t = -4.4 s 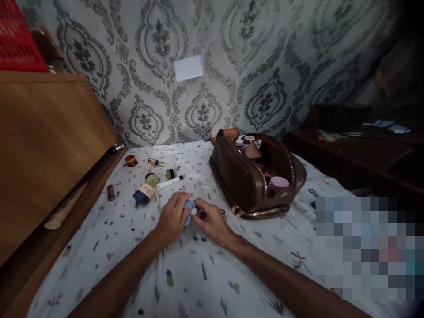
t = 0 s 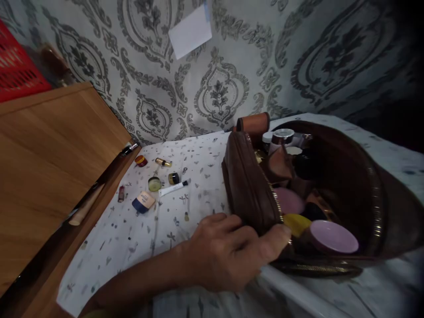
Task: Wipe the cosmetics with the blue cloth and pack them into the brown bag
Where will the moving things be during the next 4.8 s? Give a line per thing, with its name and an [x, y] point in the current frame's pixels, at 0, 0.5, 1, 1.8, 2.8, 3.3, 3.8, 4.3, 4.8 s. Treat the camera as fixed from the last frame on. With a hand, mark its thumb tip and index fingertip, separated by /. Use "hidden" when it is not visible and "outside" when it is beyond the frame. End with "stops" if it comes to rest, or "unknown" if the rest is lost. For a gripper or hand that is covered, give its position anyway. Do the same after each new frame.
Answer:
blue cloth: hidden [270, 269] [272, 268] [274, 268] [266, 268] [262, 270] stops
white cosmetic stick with pink markings: hidden hidden [344, 258] [279, 202] [269, 191] [269, 191] [269, 191] hidden hidden
left hand: [265, 250]/[285, 228] [262, 254]/[296, 231] [254, 253]/[284, 236] [260, 250]/[294, 233] [255, 249]/[292, 234] [251, 248]/[287, 235] [252, 249]/[288, 235] [249, 246]/[286, 235] [249, 245]/[286, 235]

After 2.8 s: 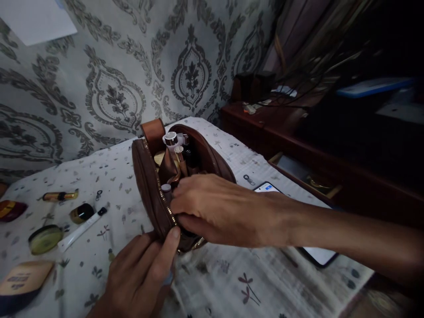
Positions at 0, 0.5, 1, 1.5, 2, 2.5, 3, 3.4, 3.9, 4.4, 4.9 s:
right hand: [181, 215]/[189, 229] [186, 224]/[184, 228] [197, 214]/[197, 218] [194, 215]/[196, 216] [179, 206]/[169, 203] [173, 205]/[169, 206] [176, 198]/[164, 201] [174, 197]/[167, 199] [178, 202]/[168, 204] [180, 212]/[180, 213] [176, 205]/[176, 203]

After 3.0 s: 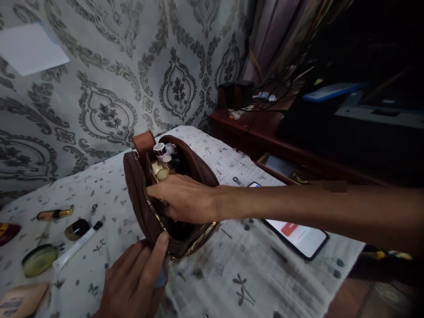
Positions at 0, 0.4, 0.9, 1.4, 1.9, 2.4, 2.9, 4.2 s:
blue cloth: [160, 277] [160, 275] [160, 277] [158, 278] [157, 282] [156, 283] [158, 281] [105, 260]
left hand: [160, 257]/[165, 235] [158, 258]/[163, 236] [158, 259]/[161, 239] [159, 258]/[163, 234] [156, 261]/[165, 233] [158, 263]/[165, 234] [161, 258]/[168, 232] [107, 255]/[106, 231]
right hand: [165, 206]/[154, 208] [163, 204]/[156, 206] [167, 209]/[158, 211] [169, 218]/[169, 219] [165, 212]/[166, 210] [169, 203]/[162, 206] [169, 199]/[159, 202] [159, 213]/[148, 222]

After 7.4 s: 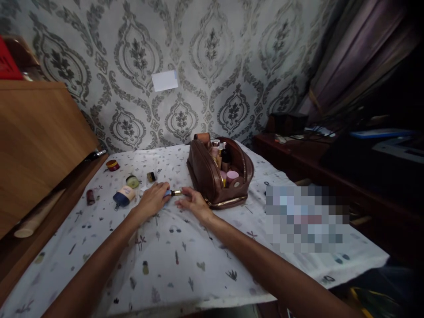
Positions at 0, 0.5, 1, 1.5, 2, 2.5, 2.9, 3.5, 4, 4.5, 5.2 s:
blue cloth: [167, 193] [169, 214] [161, 205] [168, 212] [165, 213] [164, 213] [162, 210] [171, 209] [169, 206] [164, 203] [212, 174]
slim gold and black cosmetic bottle: [174, 193] [175, 195] [174, 202] [172, 208] [170, 205] [172, 207] [173, 206] [178, 194] [181, 197] [186, 193] [283, 141]
left hand: [169, 196]/[169, 192] [175, 195]/[173, 201] [156, 184]/[161, 188] [171, 199]/[174, 198] [170, 198]/[173, 201] [170, 198]/[167, 205] [168, 195]/[170, 191] [177, 210]/[179, 191] [178, 208]/[179, 196] [173, 198]/[173, 196] [215, 176]/[225, 169]
right hand: [176, 199]/[178, 188] [173, 199]/[169, 196] [172, 201]/[169, 200] [172, 216]/[171, 216] [171, 211]/[172, 203] [171, 214]/[172, 199] [175, 201]/[174, 204] [174, 200]/[183, 206] [178, 196]/[182, 196] [178, 197]/[182, 195] [274, 151]/[276, 155]

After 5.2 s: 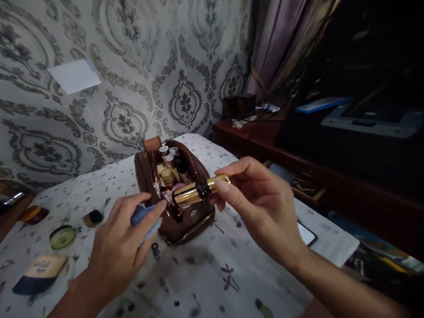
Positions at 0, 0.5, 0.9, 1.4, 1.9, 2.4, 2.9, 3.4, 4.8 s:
blue cloth: [144, 219] [143, 232] [141, 228] [143, 231] [144, 230] [67, 259] [102, 267] [81, 292] [84, 286]
slim gold and black cosmetic bottle: [200, 190] [171, 192] [167, 194] [163, 196] hidden hidden hidden hidden hidden
white squeeze tube with black cap: hidden hidden hidden hidden hidden [99, 260] [104, 283] [90, 286] [94, 275]
left hand: [150, 221]/[164, 202] [144, 235]/[161, 209] [142, 232]/[160, 208] [141, 232]/[162, 209] [143, 232]/[162, 207] [76, 238]/[85, 222] [104, 270]/[113, 258] [85, 271]/[89, 277] [84, 262]/[89, 265]
right hand: [210, 180]/[217, 180] [167, 194]/[167, 200] [164, 197]/[167, 201] [169, 198]/[168, 204] [178, 196]/[176, 207] [167, 196]/[164, 201] [142, 229]/[137, 224] [92, 295]/[97, 285] [92, 279]/[107, 270]

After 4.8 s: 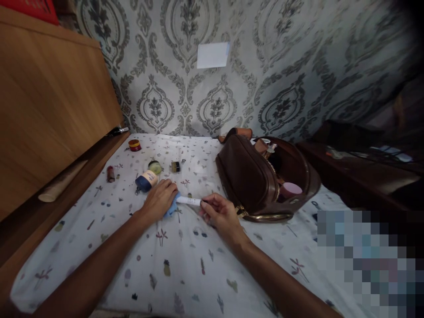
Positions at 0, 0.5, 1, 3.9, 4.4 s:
blue cloth: [173, 205] [188, 216] [171, 214] [284, 210] [278, 206]
white squeeze tube with black cap: [190, 201] [201, 203] [194, 202] [371, 185] [315, 183]
left hand: [178, 190]/[176, 194] [196, 202]/[197, 199] [183, 199]/[183, 200] [267, 202]/[288, 194] [262, 201]/[283, 196]
right hand: [199, 202]/[203, 204] [197, 206]/[198, 200] [202, 200]/[205, 202] [418, 192]/[423, 173] [324, 179]/[319, 184]

